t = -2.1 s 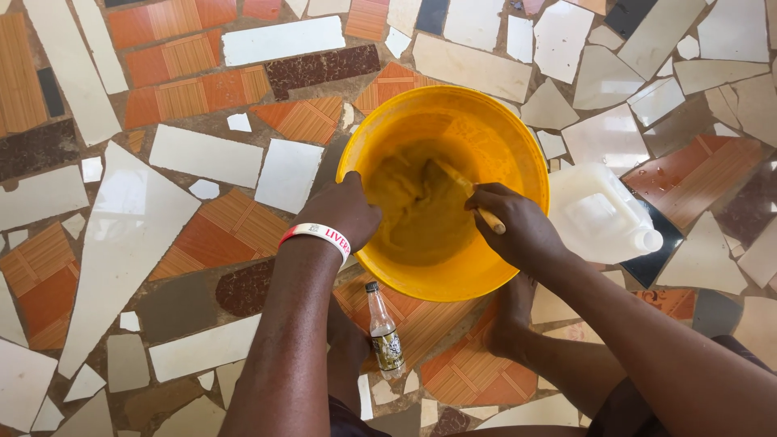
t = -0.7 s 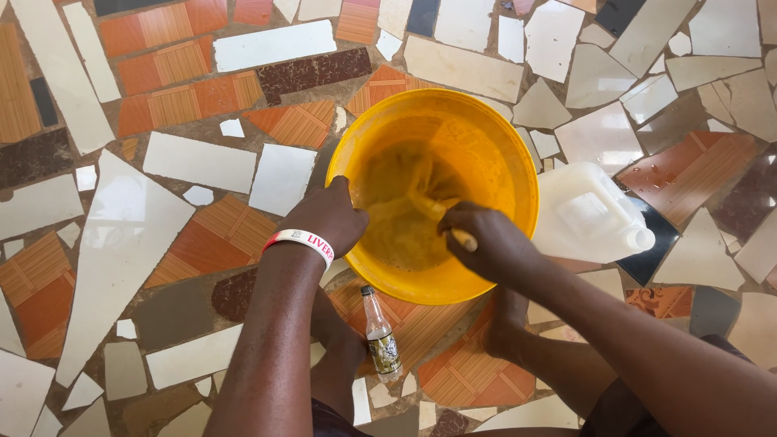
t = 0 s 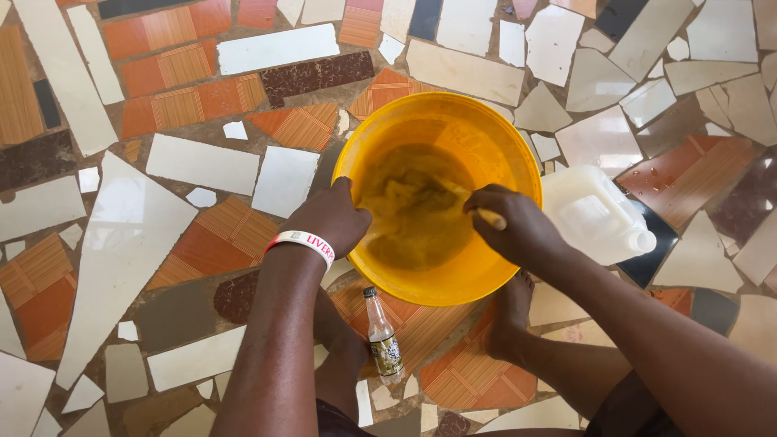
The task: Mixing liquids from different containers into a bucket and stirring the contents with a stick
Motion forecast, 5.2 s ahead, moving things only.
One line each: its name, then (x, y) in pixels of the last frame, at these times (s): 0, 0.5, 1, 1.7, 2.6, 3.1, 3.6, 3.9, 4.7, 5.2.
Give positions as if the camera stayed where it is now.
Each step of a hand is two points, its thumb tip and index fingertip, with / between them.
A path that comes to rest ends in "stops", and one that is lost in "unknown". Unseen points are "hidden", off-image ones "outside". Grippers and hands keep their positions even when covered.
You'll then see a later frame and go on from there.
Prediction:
wooden stirring stick: (466, 198) (422, 255) (456, 201) (419, 245) (433, 242) (451, 199) (438, 208) (428, 240) (408, 228) (421, 252)
right hand: (476, 217)/(468, 212) (437, 280)/(424, 279) (468, 220)/(459, 216) (436, 256)/(424, 258) (445, 250)/(437, 247) (464, 216)/(453, 210) (446, 226)/(433, 222) (452, 247)/(436, 252) (425, 246)/(412, 247) (440, 260)/(426, 265)

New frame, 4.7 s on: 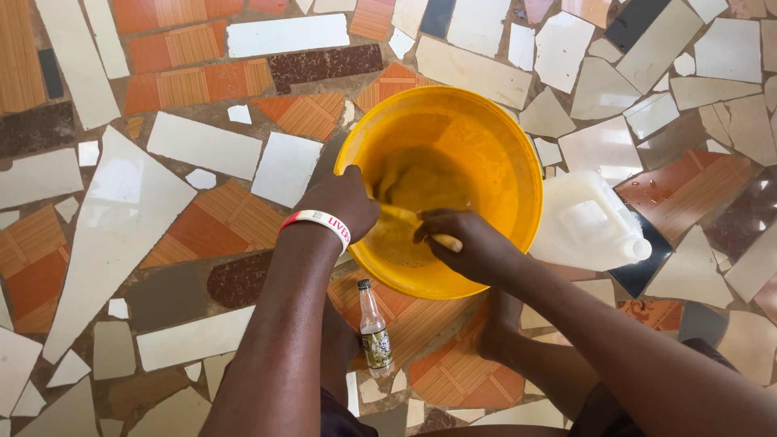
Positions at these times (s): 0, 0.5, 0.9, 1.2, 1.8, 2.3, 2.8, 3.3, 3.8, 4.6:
wooden stirring stick: (416, 223) (428, 248) (436, 208) (468, 188) (455, 207) (457, 178) (442, 240) (426, 253) (460, 191) (435, 224)
right hand: (433, 241)/(420, 242) (447, 256)/(433, 261) (447, 223)/(437, 225) (476, 201)/(467, 205) (473, 188)/(474, 193) (454, 189)/(448, 177) (456, 243)/(443, 252) (440, 262)/(422, 270) (467, 202)/(456, 204) (456, 240)/(441, 238)

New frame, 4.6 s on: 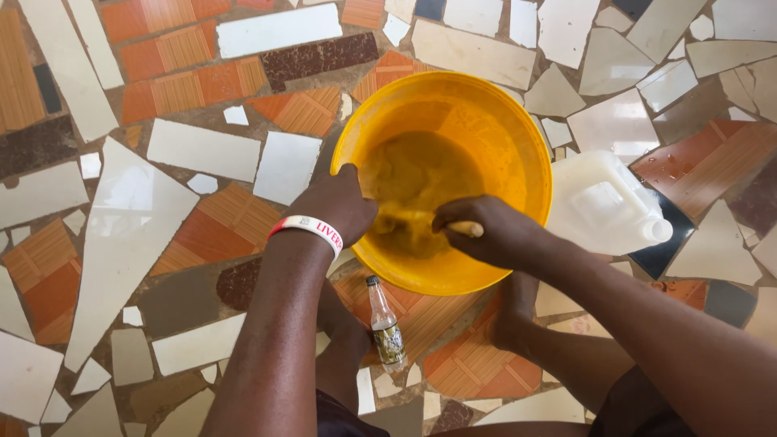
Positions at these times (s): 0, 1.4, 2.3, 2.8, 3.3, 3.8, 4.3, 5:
wooden stirring stick: (433, 220) (465, 176) (458, 187) (433, 211) (454, 193) (435, 208) (452, 196) (426, 223)
right hand: (455, 235)/(440, 233) (475, 199)/(467, 196) (467, 203)/(459, 201) (442, 229)/(435, 225) (463, 210)/(452, 202) (445, 226)/(435, 224) (462, 208)/(455, 204) (443, 236)/(429, 236)

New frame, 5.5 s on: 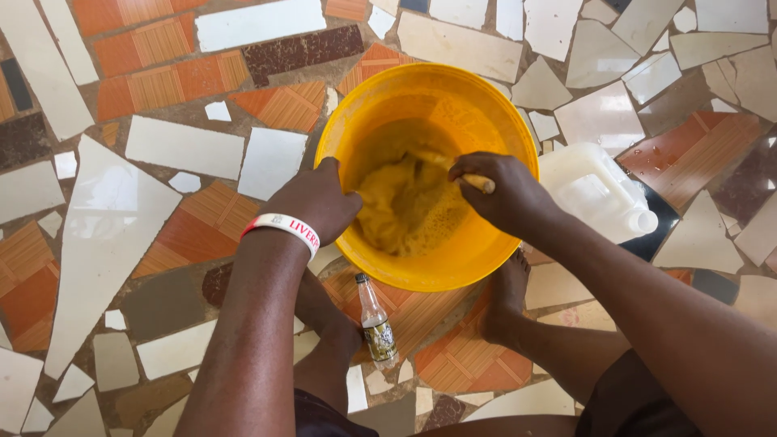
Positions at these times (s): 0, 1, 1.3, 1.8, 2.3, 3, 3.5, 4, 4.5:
wooden stirring stick: (454, 169) (456, 168) (446, 188) (430, 206) (449, 178) (447, 183) (418, 214) (439, 193) (421, 213)
right hand: (461, 186)/(454, 179) (467, 185)/(458, 183) (459, 203)/(450, 200) (447, 217)/(436, 213) (461, 193)/(451, 189) (457, 200)/(448, 196) (433, 236)/(422, 234) (451, 211)/(440, 207) (441, 234)/(425, 232)

